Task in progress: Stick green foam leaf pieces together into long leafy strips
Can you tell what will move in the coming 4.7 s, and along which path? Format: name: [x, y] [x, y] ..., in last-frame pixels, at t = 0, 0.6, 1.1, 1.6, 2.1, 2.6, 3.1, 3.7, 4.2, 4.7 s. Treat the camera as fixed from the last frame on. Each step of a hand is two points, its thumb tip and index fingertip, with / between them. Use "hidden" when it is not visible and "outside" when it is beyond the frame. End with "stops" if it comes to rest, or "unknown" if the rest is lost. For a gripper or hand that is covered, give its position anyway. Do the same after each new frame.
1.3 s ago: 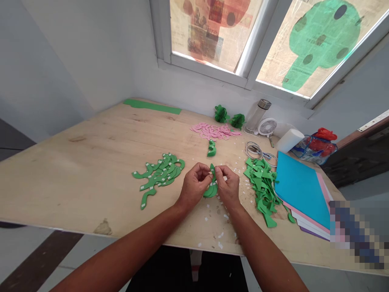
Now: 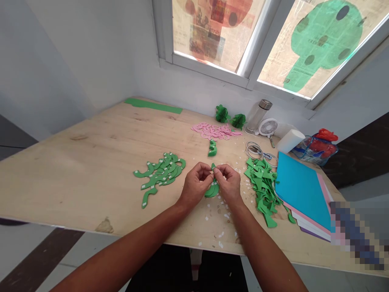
stack of wavy green foam leaf pieces: [213, 182] [218, 178] [220, 178] [220, 178] [217, 176] [212, 169] stops
left hand: [216, 176]/[210, 174] [218, 178]/[217, 171] [221, 180]/[219, 174] [221, 179]/[219, 173] [217, 178]/[215, 170] [211, 172]/[212, 167] stops
right hand: [215, 170]/[214, 173] [221, 166]/[220, 168] [221, 166]/[219, 168] [223, 166]/[220, 168] [220, 168]/[217, 166] [215, 170]/[216, 164] [212, 173]/[215, 161] [214, 174]/[213, 162] [215, 173]/[213, 169] [221, 171]/[217, 173]

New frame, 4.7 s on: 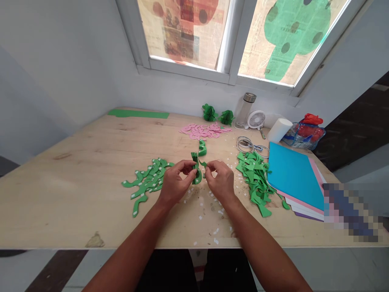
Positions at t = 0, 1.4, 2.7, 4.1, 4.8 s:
right hand: [209, 169]/[205, 171] [201, 173]/[200, 177] stops

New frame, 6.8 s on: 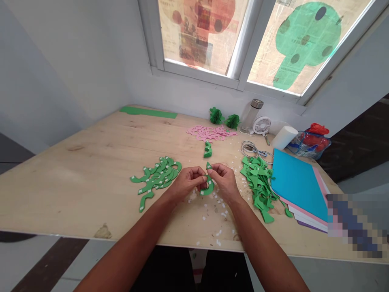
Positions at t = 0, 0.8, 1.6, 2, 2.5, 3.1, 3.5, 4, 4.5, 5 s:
stack of wavy green foam leaf pieces: [209, 179] [207, 172] [205, 171] [205, 172] [205, 172] [204, 173] stops
left hand: [210, 179]/[206, 182] [208, 173]/[204, 177] [200, 168]/[200, 166] [200, 169]/[199, 166] [200, 169]/[200, 172] [198, 167]/[198, 169] [198, 167]/[197, 169] [198, 167]/[197, 167] [200, 169]/[200, 171] [198, 167]/[197, 170]
right hand: [208, 171]/[208, 171] [206, 172]/[206, 173] [207, 173]/[207, 176] [207, 174]/[206, 176] stops

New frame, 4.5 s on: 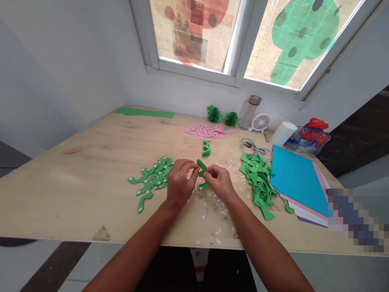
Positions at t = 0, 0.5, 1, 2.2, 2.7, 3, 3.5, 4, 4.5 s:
left hand: [198, 168]/[198, 170] [196, 166]/[195, 169] [203, 170]/[202, 169] [208, 175]/[206, 169] [207, 174]/[206, 168] [203, 168]/[203, 171] [205, 171]/[203, 176] [207, 174]/[203, 180] [207, 175]/[203, 181]

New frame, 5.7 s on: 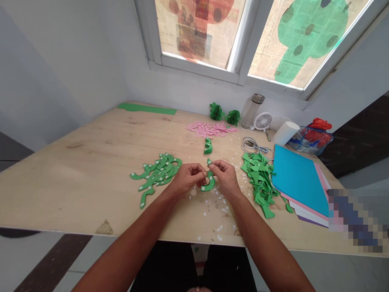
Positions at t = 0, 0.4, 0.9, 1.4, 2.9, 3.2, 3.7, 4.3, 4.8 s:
stack of wavy green foam leaf pieces: [210, 175] [210, 175] [211, 177] [210, 176] [211, 175] [212, 176] [213, 178] [209, 172] [206, 166]
left hand: [210, 174]/[206, 179] [209, 174]/[206, 179] [211, 175]/[207, 180] [209, 175]/[206, 179] [211, 175]/[207, 180] [211, 176]/[207, 180] [212, 179]/[209, 182] [209, 171]/[205, 175] [206, 166]/[203, 169]
right hand: [209, 166]/[209, 168] [209, 165]/[208, 167] [210, 165]/[211, 169] [209, 167]/[208, 166] [215, 161]/[209, 164] [210, 164]/[210, 166] [213, 163]/[211, 167] [212, 162]/[209, 169] [207, 169]/[204, 167]

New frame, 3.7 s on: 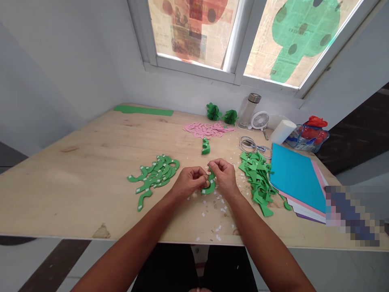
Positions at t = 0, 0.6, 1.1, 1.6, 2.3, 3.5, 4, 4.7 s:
stack of wavy green foam leaf pieces: [210, 178] [207, 172] [203, 166] [204, 166] [206, 166] [205, 166] stops
left hand: [209, 179]/[207, 182] [206, 171]/[203, 175] [203, 166]/[200, 170] [204, 167]/[201, 170] [206, 170]/[203, 172] [204, 168]/[201, 170] [202, 167]/[200, 167] [200, 166]/[197, 167]
right hand: [210, 163]/[209, 167] [209, 162]/[207, 169] [204, 170]/[201, 167] [204, 171]/[202, 172] [206, 172]/[205, 174] [204, 173]/[203, 172] [206, 168]/[201, 167] [209, 166]/[206, 176]

